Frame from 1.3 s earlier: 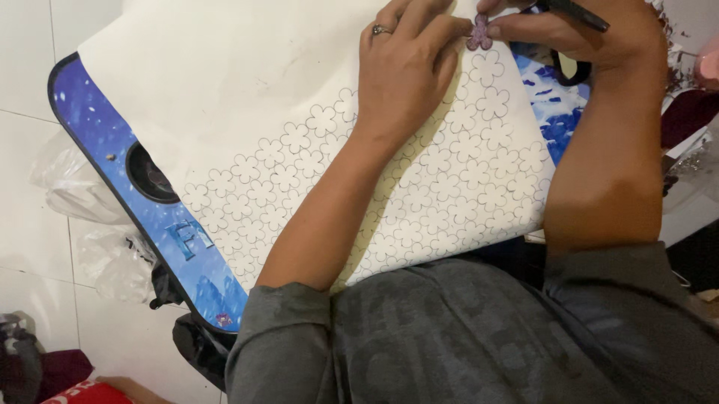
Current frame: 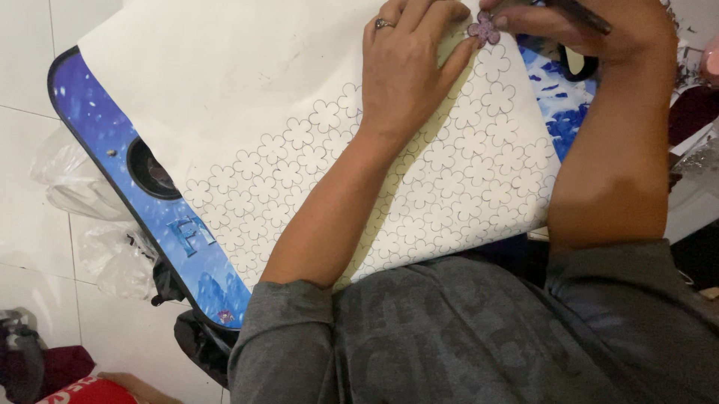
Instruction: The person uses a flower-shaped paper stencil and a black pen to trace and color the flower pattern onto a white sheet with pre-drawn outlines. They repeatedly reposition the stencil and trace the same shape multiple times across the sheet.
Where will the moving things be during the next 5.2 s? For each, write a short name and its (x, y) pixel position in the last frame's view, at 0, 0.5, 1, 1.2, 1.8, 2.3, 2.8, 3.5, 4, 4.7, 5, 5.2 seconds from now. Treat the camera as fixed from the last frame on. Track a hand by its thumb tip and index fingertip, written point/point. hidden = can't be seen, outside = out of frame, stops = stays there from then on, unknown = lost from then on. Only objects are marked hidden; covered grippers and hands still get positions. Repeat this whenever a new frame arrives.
black pen: (574, 11) (570, 12) outside (527, 3) (538, 17) (535, 11) (535, 9) (510, 3) (489, 13) (525, 2) (526, 2) (507, 6)
left hand: (473, 40)/(458, 20) (475, 41)/(480, 28) (462, 73)/(481, 28) (466, 74)/(481, 28) (465, 81)/(478, 40) (464, 73)/(480, 33) (466, 73)/(483, 30) (471, 73)/(482, 26) (491, 66)/(485, 18) stops
right hand: (512, 21)/(487, 5) (510, 12)/(498, 5) outside (514, 9)/(495, 20) (500, 32)/(490, 28) (505, 24)/(490, 24) (505, 23)/(491, 24) (504, 14)/(499, 20) (510, 3)/(505, 5) outside/(513, 9) outside/(518, 11) outside/(529, 11)

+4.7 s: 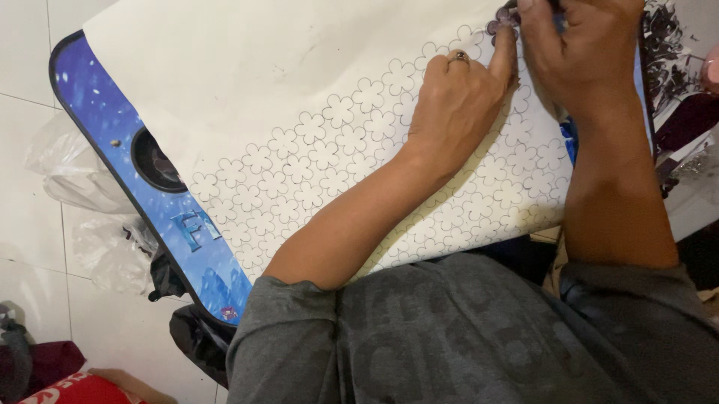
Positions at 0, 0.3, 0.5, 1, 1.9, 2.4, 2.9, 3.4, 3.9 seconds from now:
black pen: (545, 4) (545, 5) (525, 9) (560, 9) (555, 21) (553, 23) (556, 24) (552, 22) (559, 28)
left hand: (505, 68)/(500, 22) (504, 67)/(499, 19) (505, 69)/(500, 23) (476, 66)/(501, 22) (476, 58)/(497, 25) (486, 51)/(500, 25) (484, 48)/(493, 30) (491, 39)/(495, 27) (493, 45)/(492, 30)
right hand: (545, 2)/(532, 12) outside/(536, 14) (558, 0)/(546, 14) (554, 14)/(546, 24) (549, 28)/(538, 34) (545, 27)/(530, 30) (544, 28)/(528, 31) (538, 28)/(518, 29) (521, 33)/(513, 36)

